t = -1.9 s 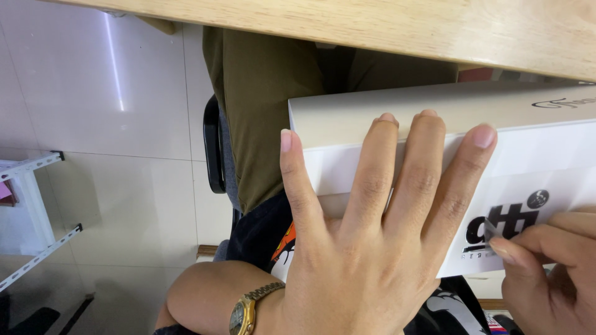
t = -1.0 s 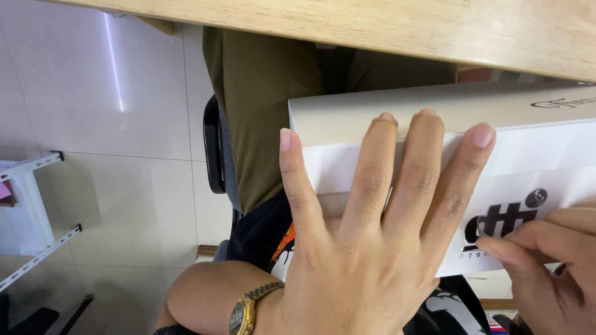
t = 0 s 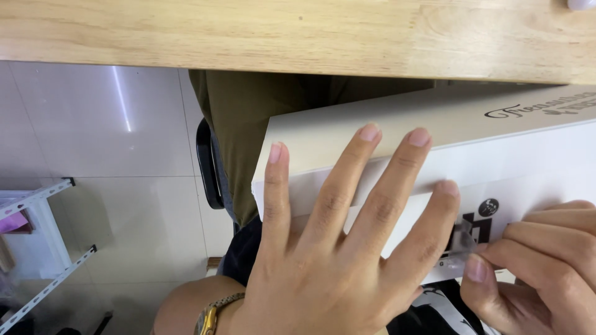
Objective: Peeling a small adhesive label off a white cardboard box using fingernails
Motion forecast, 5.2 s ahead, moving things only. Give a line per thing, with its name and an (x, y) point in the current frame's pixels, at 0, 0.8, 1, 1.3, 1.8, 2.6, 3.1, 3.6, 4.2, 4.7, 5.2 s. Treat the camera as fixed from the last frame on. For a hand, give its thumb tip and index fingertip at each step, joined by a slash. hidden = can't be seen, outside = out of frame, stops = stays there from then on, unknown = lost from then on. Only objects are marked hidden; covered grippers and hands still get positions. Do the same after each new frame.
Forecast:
left hand: (445, 213)/(445, 191) (443, 204)/(444, 202) (445, 217)/(454, 211) (461, 229)/(462, 206) (464, 237)/(474, 202) (445, 221)/(443, 193) (444, 223)/(449, 188) (445, 219)/(455, 183) (447, 227)/(457, 188) stops
right hand: (474, 250)/(486, 243) (476, 252)/(489, 250) (476, 255)/(489, 250) (476, 257)/(487, 251) (515, 233)/(499, 220) (482, 250)/(472, 232) (481, 266)/(476, 239) (479, 265)/(477, 243) (479, 267)/(482, 246) (479, 269)/(484, 247) (481, 268)/(487, 248)

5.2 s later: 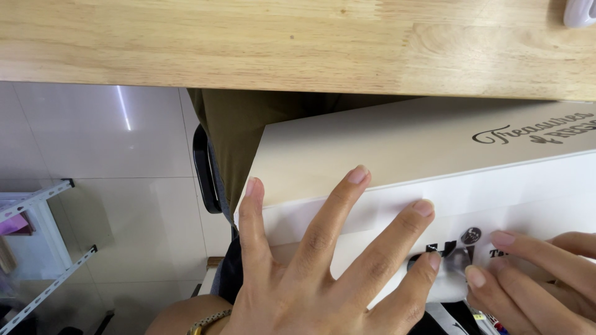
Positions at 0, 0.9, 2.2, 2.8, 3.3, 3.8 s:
left hand: (434, 265)/(444, 235) (436, 263)/(446, 240) (439, 269)/(435, 245) (436, 264)/(429, 244) (438, 269)/(435, 241) (440, 267)/(440, 238)
right hand: (473, 288)/(479, 271) (473, 292)/(481, 273) (477, 268)/(458, 252) (469, 275)/(465, 258) (469, 278)/(468, 260) (467, 277)/(470, 260)

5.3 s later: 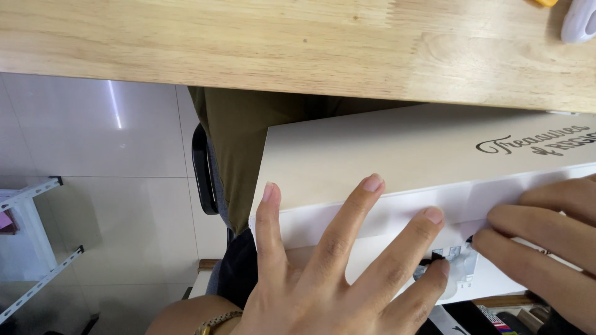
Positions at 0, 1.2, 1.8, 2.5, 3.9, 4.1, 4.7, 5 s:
left hand: (453, 265)/(431, 252) (448, 260)/(447, 219) (447, 260)/(447, 222) (445, 264)/(443, 218) (449, 265)/(447, 227) (446, 261)/(442, 211) (448, 264)/(442, 226) (443, 265)/(442, 240)
right hand: (504, 253)/(478, 230) (515, 263)/(500, 238) (501, 242)/(489, 225) (501, 244)/(497, 236) (500, 260)/(497, 257) (496, 254)/(502, 264) (492, 247)/(525, 283) (469, 257)/(492, 272)

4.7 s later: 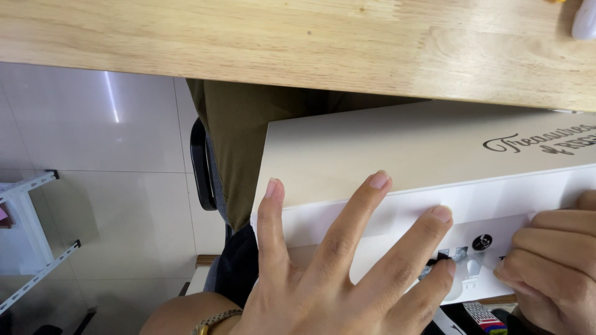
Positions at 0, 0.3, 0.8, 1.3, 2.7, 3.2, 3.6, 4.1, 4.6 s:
white cardboard gift box: (448, 196) (452, 198) (464, 199) (463, 192) (450, 194) stops
clear adhesive label film: (465, 269) (467, 270) (478, 271) (480, 264) (470, 267) (471, 269) (472, 271) (472, 274) (471, 276)
left hand: (458, 266)/(453, 227) (453, 268)/(452, 242) (457, 272)/(460, 316) (454, 260)/(459, 316) (439, 274)/(448, 306) (435, 274)/(445, 309) stops
right hand: (500, 248)/(532, 285) (475, 258)/(497, 273) (492, 260)/(491, 252) (493, 250)/(491, 247) (506, 274)/(495, 266) (505, 280)/(501, 270) (505, 290)/(502, 276) (511, 294)/(498, 281) (508, 294)/(499, 283)

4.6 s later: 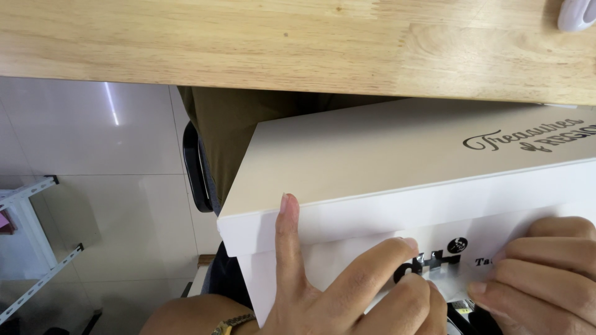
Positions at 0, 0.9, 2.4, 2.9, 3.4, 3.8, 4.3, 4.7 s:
white cardboard gift box: (428, 196) (429, 197) (429, 196) (428, 195) (429, 196) (428, 195) (437, 198) (445, 194)
clear adhesive label film: (448, 282) (448, 284) (450, 291) (451, 293) (451, 295) (449, 297) (455, 297) (472, 298)
left hand: (401, 284)/(415, 320) (403, 288)/(414, 322) (409, 287)/(414, 332) (415, 290)/(418, 332) (410, 291)/(414, 333) (415, 289)/outside (449, 308)/(455, 334) (443, 285)/(446, 330)
right hand: (488, 298)/(480, 286) (490, 299)/(482, 289) (492, 295)/(483, 298) (495, 299)/(481, 305) (502, 302)/(484, 309) (495, 307)/(480, 317) (489, 321)/outside (521, 314)/(532, 290)

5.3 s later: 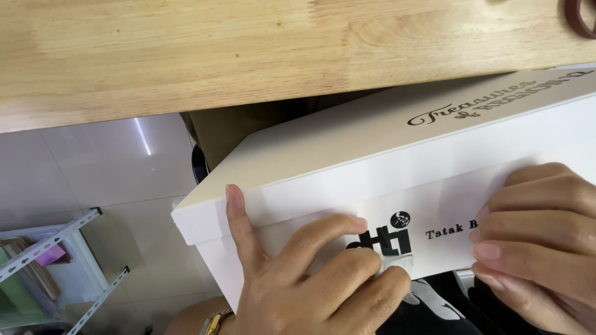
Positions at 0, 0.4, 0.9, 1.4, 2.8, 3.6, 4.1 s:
left hand: (363, 250)/(383, 290) (357, 251)/(373, 295) (361, 253)/(364, 301) (358, 253)/(361, 306) (357, 251)/(364, 303) (349, 255)/(367, 299) (348, 254)/(371, 295)

